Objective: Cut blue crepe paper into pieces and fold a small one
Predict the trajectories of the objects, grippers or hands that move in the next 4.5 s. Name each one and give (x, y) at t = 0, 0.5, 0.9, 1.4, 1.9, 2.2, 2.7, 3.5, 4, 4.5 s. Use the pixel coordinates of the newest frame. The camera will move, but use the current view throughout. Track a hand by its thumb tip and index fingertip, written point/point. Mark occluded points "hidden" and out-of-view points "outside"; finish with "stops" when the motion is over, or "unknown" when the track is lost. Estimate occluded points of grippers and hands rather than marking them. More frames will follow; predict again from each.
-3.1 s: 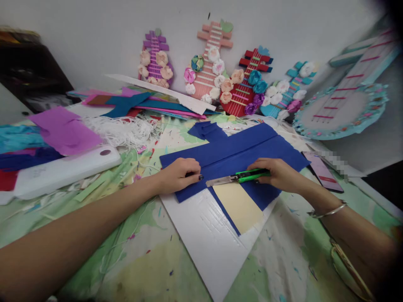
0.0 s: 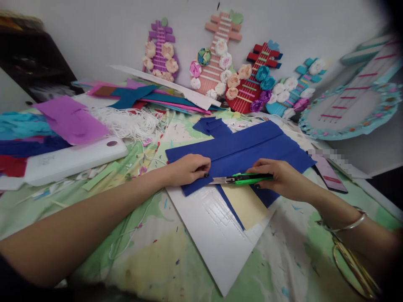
green utility knife: (244, 179) (246, 180) (242, 176) (237, 176) (235, 175) (235, 176) (236, 173) (232, 174) (233, 176) (235, 180)
left hand: (206, 172)/(204, 175) (207, 172)/(205, 174) (207, 168)/(204, 169) (208, 171)/(202, 171) (200, 174)/(204, 170) (198, 170)/(204, 170) (202, 173)/(206, 164) (192, 162)/(197, 150) (190, 164)/(205, 160) (201, 173)/(199, 173)
right hand: (258, 182)/(243, 178) (262, 184)/(247, 177) (254, 178)/(239, 173) (248, 177)/(234, 172) (246, 174)/(230, 169) (249, 175)/(233, 169) (251, 172)/(235, 167) (246, 173)/(231, 167) (247, 175)/(231, 170) (248, 180)/(230, 174)

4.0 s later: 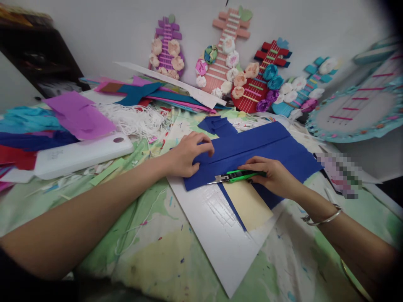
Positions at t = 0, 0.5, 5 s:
large blue crepe paper sheet: (246, 151) (245, 151) (282, 187)
left hand: (196, 163)/(211, 159) (206, 172)/(204, 172) (233, 227)/(249, 228)

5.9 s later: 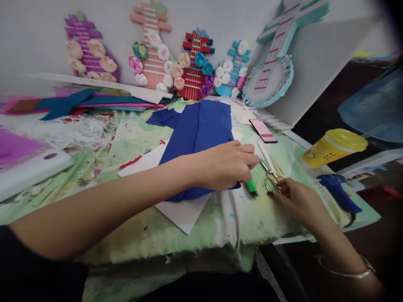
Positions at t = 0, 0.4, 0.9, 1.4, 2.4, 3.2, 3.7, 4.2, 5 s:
gold-handled scissors: (271, 174) (271, 174) (292, 206) (223, 238) (215, 211) (213, 205) stops
large blue crepe paper sheet: (198, 139) (195, 137) (194, 143) (193, 143) (192, 148) stops
left hand: (240, 176)/(233, 182) (234, 176)/(240, 181) (238, 179)/(243, 183) (241, 180)/(246, 183) (246, 181)/(249, 180) stops
right hand: (273, 191)/(276, 189) (274, 182)/(276, 177) (295, 206)/(289, 205) (210, 250)/(223, 264) (205, 218)/(212, 237) (207, 212)/(210, 229) stops

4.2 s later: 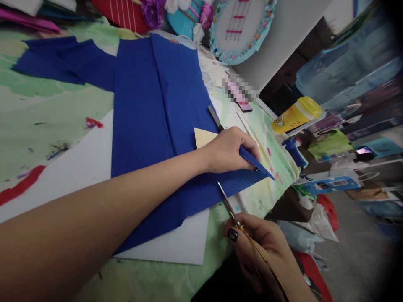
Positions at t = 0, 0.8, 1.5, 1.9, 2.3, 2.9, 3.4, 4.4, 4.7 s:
gold-handled scissors: (239, 225) (238, 224) (238, 220) (236, 216) (234, 214) (233, 213) (232, 213) (227, 106) (221, 96)
large blue crepe paper sheet: (158, 128) (158, 127) (159, 127) (159, 128) (159, 128) (160, 128) (159, 129) (172, 130) (172, 130)
small blue crepe paper piece: hidden hidden hidden hidden hidden hidden (242, 177) (122, 67) (135, 135)
left hand: (256, 170)/(261, 167) (256, 170)/(261, 166) (256, 168)/(262, 165) (256, 169)/(262, 166) (255, 168)/(262, 165) (256, 168)/(263, 166) (255, 167)/(263, 164) (150, 23)/(130, 15) (100, 100)/(84, 78)
right hand: (226, 232)/(224, 240) (222, 231)/(223, 237) (227, 226)/(221, 233) (225, 215)/(221, 225) (220, 216)/(224, 233) (219, 217)/(225, 232) (217, 223)/(221, 233) (189, 114)/(209, 109) (194, 118)/(207, 107)

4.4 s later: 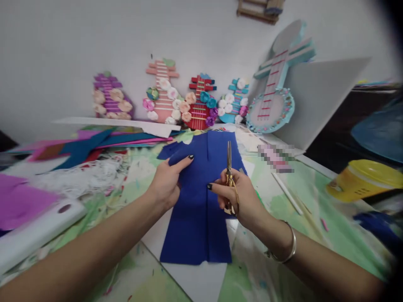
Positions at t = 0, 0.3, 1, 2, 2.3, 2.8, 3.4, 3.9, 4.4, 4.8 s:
gold-handled scissors: (230, 180) (225, 176) (222, 181) (213, 199) stops
small blue crepe paper piece: (188, 168) (186, 191) (194, 214) (180, 198) stops
left hand: (198, 156)/(193, 152) (179, 179)/(177, 170) (198, 201)/(197, 204) (183, 182)/(182, 183) (181, 183)/(180, 185) stops
right hand: (207, 185)/(222, 180) (207, 188)/(220, 180) (208, 192)/(214, 187) (206, 207)/(202, 215) (203, 209)/(204, 218) (205, 210)/(206, 219) (201, 212)/(207, 219) stops

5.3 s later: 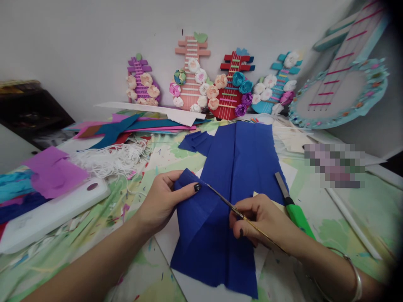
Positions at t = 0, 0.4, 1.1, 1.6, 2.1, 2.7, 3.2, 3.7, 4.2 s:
small blue crepe paper piece: (198, 204) (198, 203) (203, 208) (205, 212) stops
left hand: (204, 187)/(200, 185) (203, 185)/(199, 185) (209, 191)/(208, 191) (213, 196)/(212, 195) (211, 193)/(213, 189) (212, 197)/(213, 193) stops

